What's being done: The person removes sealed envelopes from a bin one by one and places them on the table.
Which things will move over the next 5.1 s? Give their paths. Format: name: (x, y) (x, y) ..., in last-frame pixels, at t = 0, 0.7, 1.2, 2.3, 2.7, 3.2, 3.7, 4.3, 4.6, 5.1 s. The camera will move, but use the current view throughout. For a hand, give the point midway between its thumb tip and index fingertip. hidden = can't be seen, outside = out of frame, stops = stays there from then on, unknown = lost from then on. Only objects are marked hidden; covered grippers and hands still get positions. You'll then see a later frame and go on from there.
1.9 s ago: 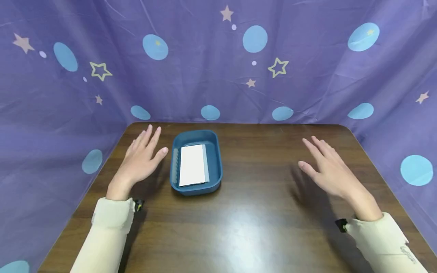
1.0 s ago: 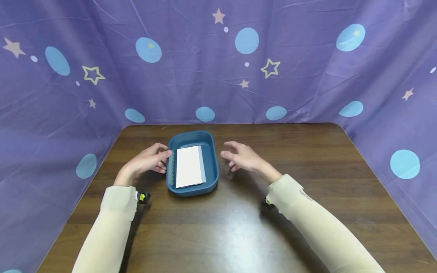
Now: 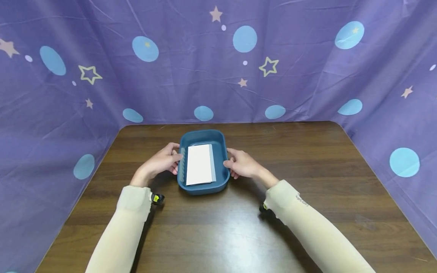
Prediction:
blue plastic bin: (203, 162) (222, 161) (230, 164) (236, 167) stops
white envelope: (199, 165) (199, 165) (199, 165) (199, 165) (199, 165) (228, 167) stops
left hand: (177, 152) (195, 149) (202, 152) (208, 155) stops
right hand: (219, 155) (239, 156) (246, 161) (233, 156) (226, 162) (226, 161) (227, 157) stops

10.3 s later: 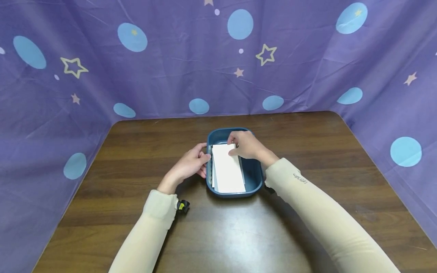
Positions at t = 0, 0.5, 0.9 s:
white envelope: (228, 168) (226, 165) (233, 153)
right hand: (224, 149) (228, 148) (236, 139)

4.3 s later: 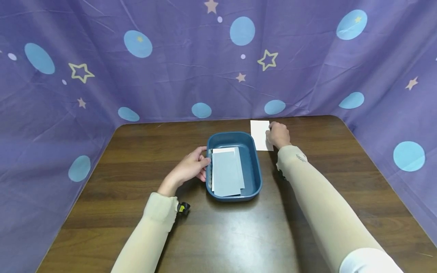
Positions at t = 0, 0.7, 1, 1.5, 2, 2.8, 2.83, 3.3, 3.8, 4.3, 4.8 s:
blue-gray envelope: (226, 174) (226, 174) (226, 174) (226, 174) (228, 173) (227, 170) (227, 170) (230, 165) (250, 141) (284, 121) (293, 128)
right hand: (265, 128) (234, 128) (223, 147) (222, 154) (223, 153) (226, 156) (226, 156) (231, 152) (251, 128) (285, 110) (293, 117)

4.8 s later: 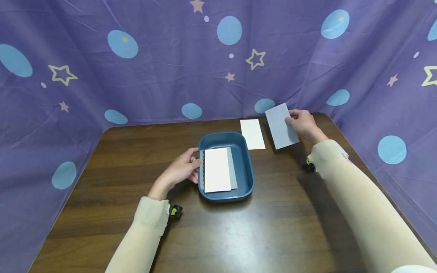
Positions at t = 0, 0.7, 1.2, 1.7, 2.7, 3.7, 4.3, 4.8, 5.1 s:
blue-gray envelope: (282, 126) (277, 132) (276, 131) (274, 132) stops
right hand: (282, 115) (280, 122) (278, 122) (277, 124) (262, 113) (216, 150) (217, 154) (218, 156) (215, 149)

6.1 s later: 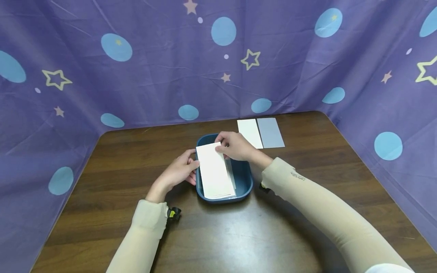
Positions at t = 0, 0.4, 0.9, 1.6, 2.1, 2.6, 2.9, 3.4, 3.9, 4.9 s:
white envelope: (214, 170) (213, 170) (224, 147) (277, 112) (297, 119) (299, 127) (296, 130) (294, 131) stops
right hand: (211, 147) (212, 153) (224, 133) (276, 98) (296, 105) (300, 116) (297, 120) (296, 122) (294, 123) (218, 140)

